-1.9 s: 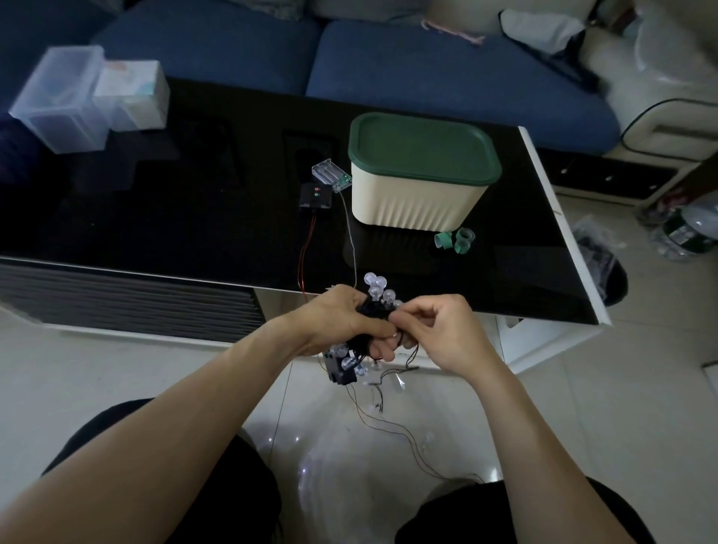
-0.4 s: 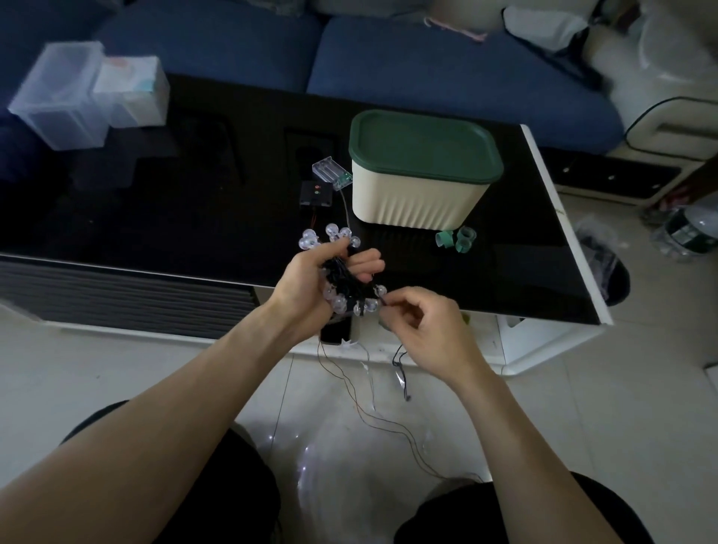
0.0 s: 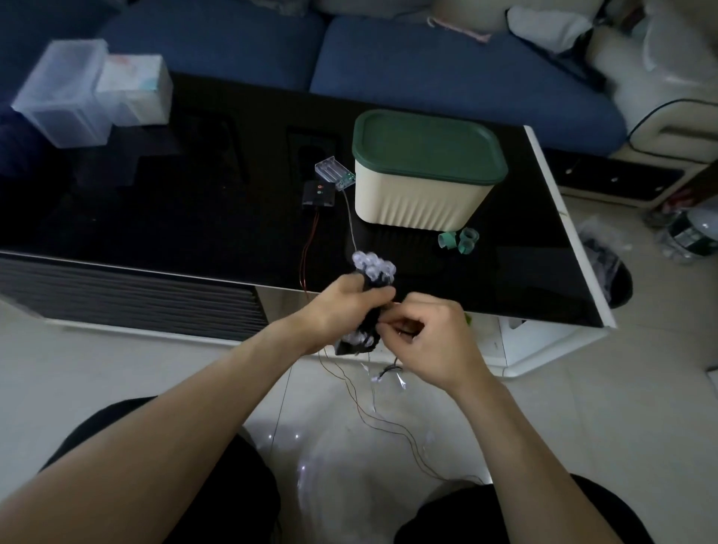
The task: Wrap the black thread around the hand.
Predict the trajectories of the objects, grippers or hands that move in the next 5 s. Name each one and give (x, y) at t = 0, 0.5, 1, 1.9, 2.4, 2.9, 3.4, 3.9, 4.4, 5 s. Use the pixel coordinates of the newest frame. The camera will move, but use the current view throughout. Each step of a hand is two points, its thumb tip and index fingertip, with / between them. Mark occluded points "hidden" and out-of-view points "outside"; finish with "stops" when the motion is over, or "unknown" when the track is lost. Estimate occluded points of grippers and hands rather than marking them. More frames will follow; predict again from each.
black string lights with clear bulbs: (366, 305) (370, 311) (369, 341) (345, 286) (326, 281) (367, 318) (378, 320) (376, 320) (345, 288) (351, 291)
left hand: (390, 290)/(385, 305) (394, 283)/(380, 319) (401, 298)/(396, 344) (344, 242)/(356, 260) (309, 226)/(319, 255) (386, 317)/(391, 317) (416, 295)/(405, 323) (402, 313)/(405, 324) (364, 260)/(366, 268) (362, 253)/(369, 272)
right hand: (384, 327)/(380, 323) (383, 325)/(397, 302) (390, 333)/(395, 321) (399, 305)/(399, 308) (367, 314)/(376, 325) (380, 329)/(377, 326) (395, 295)/(410, 303) (405, 286)/(404, 305) (410, 291)/(408, 291) (385, 310)/(391, 292)

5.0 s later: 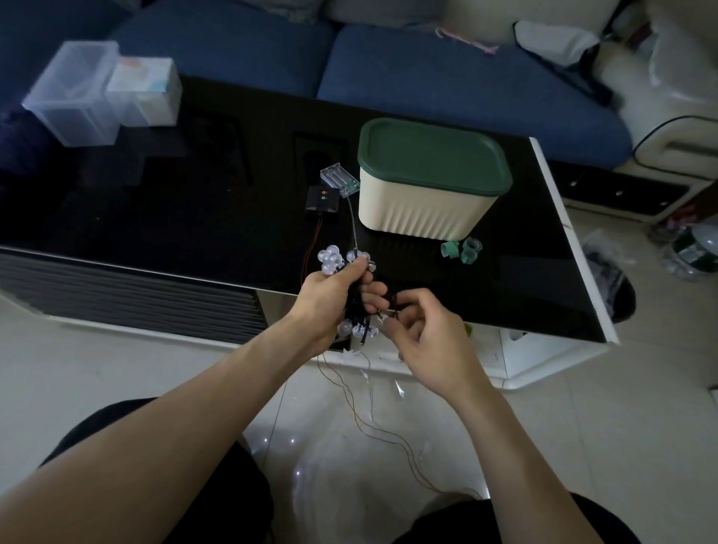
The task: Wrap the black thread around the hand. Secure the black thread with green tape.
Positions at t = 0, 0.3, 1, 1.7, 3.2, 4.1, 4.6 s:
black string lights with clear bulbs: (352, 298) (354, 300) (361, 299) (362, 303) (392, 320) (386, 325) (381, 322)
left hand: (364, 260)/(371, 280) (368, 264)/(373, 284) (376, 264)/(382, 286) (382, 277)/(388, 293) (414, 318)/(404, 322) (395, 324)/(391, 336) (396, 305)/(389, 331)
right hand: (385, 318)/(392, 300) (393, 316)/(387, 322) (395, 313)/(383, 311) (387, 313)/(382, 307) (401, 333)/(393, 305) (397, 336)/(390, 309) (428, 292)/(428, 272)

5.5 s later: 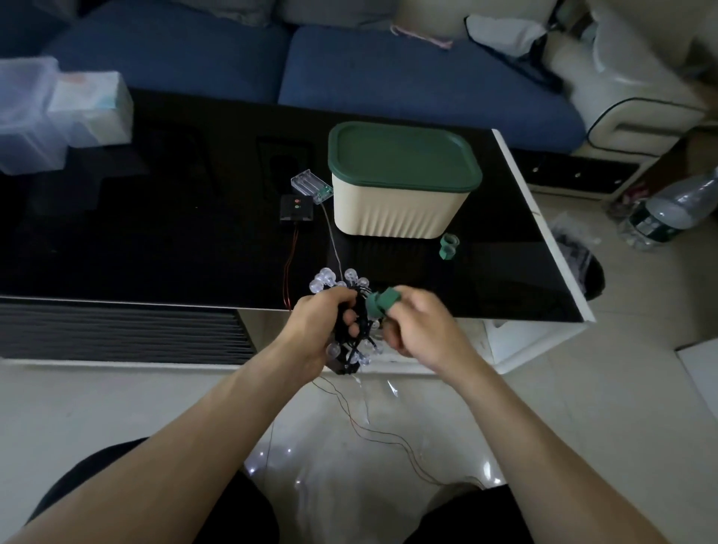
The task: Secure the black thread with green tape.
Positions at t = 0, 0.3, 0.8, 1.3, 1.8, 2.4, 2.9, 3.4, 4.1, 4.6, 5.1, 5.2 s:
black string lights with clear bulbs: (347, 320) (355, 335) (371, 322) (374, 327) (368, 322) (373, 321) (374, 316) (377, 325) (369, 317) (376, 319) (386, 322) (385, 321)
green tape strip: (383, 302) (376, 331) (405, 356) (409, 316) (405, 327) (410, 318) (413, 319) (408, 329) (395, 333) (411, 337) (419, 350) (410, 353)
left hand: (355, 295)/(355, 307) (374, 306)/(379, 323) (384, 325)/(381, 336) (377, 327)/(384, 337) (378, 317)/(381, 328) (369, 333)/(385, 321) (377, 313)/(391, 316) (374, 304)/(387, 326) (366, 298)/(378, 317) (372, 317)/(390, 315) (385, 336)/(392, 329) (381, 340)/(382, 339)
right hand: (387, 303)/(375, 316) (378, 296)/(381, 347) (385, 323)/(409, 366) (394, 309)/(389, 318) (388, 326)/(384, 332) (391, 318)/(404, 326) (391, 310)/(394, 315) (391, 320)/(394, 336) (382, 314)/(378, 326) (392, 320)/(393, 320) (387, 330)/(411, 333) (376, 334)/(378, 334)

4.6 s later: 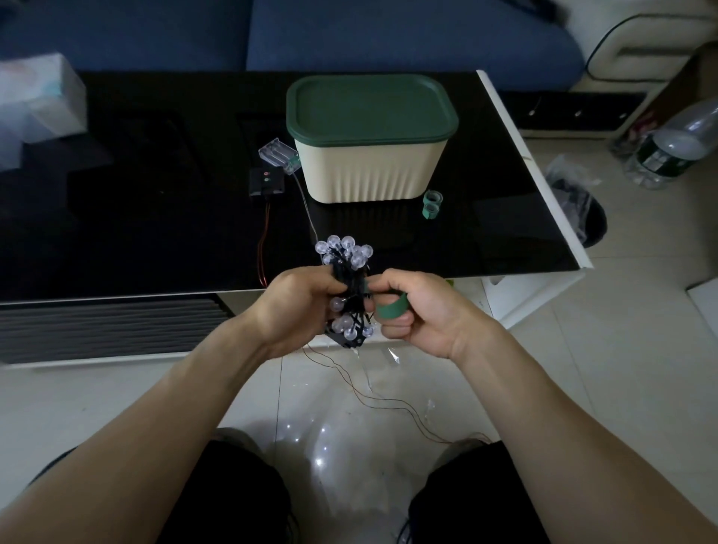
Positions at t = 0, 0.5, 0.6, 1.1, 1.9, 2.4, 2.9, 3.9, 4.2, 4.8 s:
black string lights with clear bulbs: (350, 288) (359, 291) (358, 290) (357, 291) (349, 296) (350, 292) (356, 294) (353, 301) (355, 293) (358, 331)
green tape strip: (388, 304) (394, 317) (386, 321) (374, 327) (361, 300) (371, 310) (378, 310) (373, 318) (370, 315) (352, 311)
left hand: (345, 287)/(367, 283) (360, 306)/(370, 297) (358, 310)/(360, 309) (362, 314)/(355, 310) (354, 305)/(353, 307) (358, 283)/(359, 295) (354, 291)/(367, 296) (351, 299)/(355, 312) (342, 288)/(340, 303) (353, 322)/(353, 330)
right hand: (366, 288)/(367, 288) (359, 299)/(384, 300) (346, 304)/(351, 304) (341, 302)/(351, 306) (349, 296)/(359, 288) (356, 294)/(360, 284) (359, 283)/(364, 281) (362, 310)/(357, 303) (358, 307)/(355, 324) (363, 299)/(338, 296)

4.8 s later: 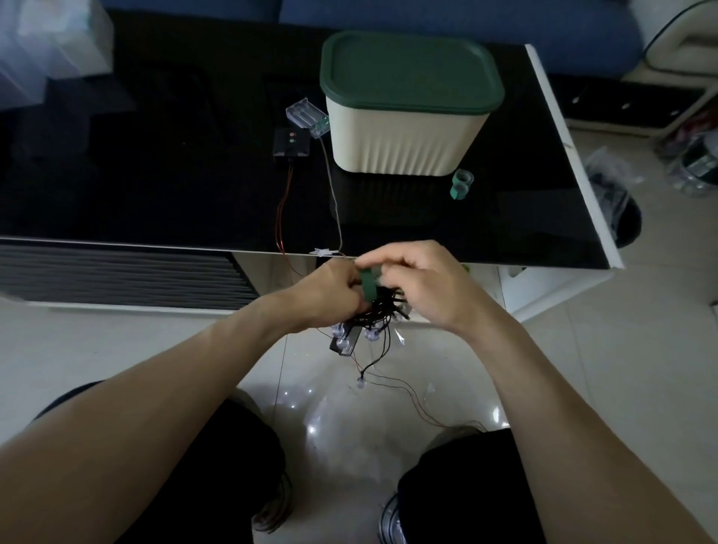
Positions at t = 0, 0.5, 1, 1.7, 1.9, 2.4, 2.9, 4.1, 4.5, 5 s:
black string lights with clear bulbs: (372, 305) (377, 312) (373, 311) (364, 323) (362, 326) (362, 324) (372, 310) (361, 326) (360, 330) (358, 304)
green tape strip: (369, 284) (360, 276) (366, 273) (358, 277) (362, 280) (364, 290) (373, 298) (370, 302) (363, 308) (359, 284)
left hand: (368, 295)/(368, 303) (363, 303)/(367, 310) (365, 302)/(371, 307) (362, 312)/(376, 308) (363, 311)/(385, 293) (358, 307)/(367, 232) (359, 298)/(372, 282) (366, 306)/(365, 297) (356, 304)/(358, 298) (351, 280)/(359, 278)
right hand: (382, 272)/(356, 267) (365, 295)/(365, 279) (367, 286)/(370, 281) (363, 288)/(374, 293) (361, 277)/(370, 287) (359, 281)/(357, 288) (370, 285)/(366, 286) (364, 319)/(365, 282) (363, 319)/(368, 299) (355, 295)/(363, 283)

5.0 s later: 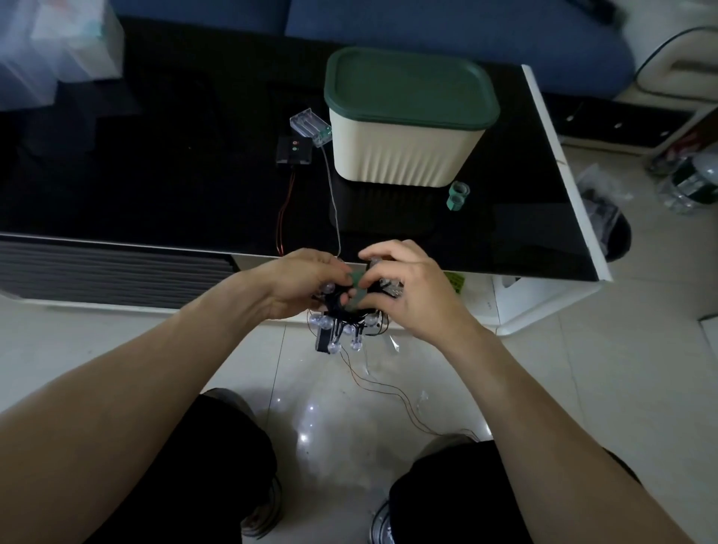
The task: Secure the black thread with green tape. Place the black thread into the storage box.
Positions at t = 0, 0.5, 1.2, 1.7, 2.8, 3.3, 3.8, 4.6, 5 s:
black string lights with clear bulbs: (355, 308) (358, 312) (354, 310) (352, 331) (371, 271) (498, 141) (519, 122) (541, 128) (517, 145)
green tape strip: (357, 288) (366, 275) (358, 281) (366, 313) (389, 250) (516, 130) (540, 106) (547, 132) (518, 145)
left hand: (349, 285)/(357, 283) (354, 293)/(356, 285) (357, 294)/(355, 265) (360, 318)/(372, 294) (344, 203)/(357, 213) (326, 124)/(330, 129) (399, 118)/(404, 106) (397, 103)/(402, 95) (403, 150)/(407, 127)
right hand: (353, 299)/(361, 287) (366, 279)/(365, 277) (361, 272)/(354, 271) (356, 330)/(364, 317) (389, 241)/(367, 262) (513, 125)/(487, 148) (544, 96)/(515, 120) (491, 132)/(504, 142) (452, 155)/(501, 147)

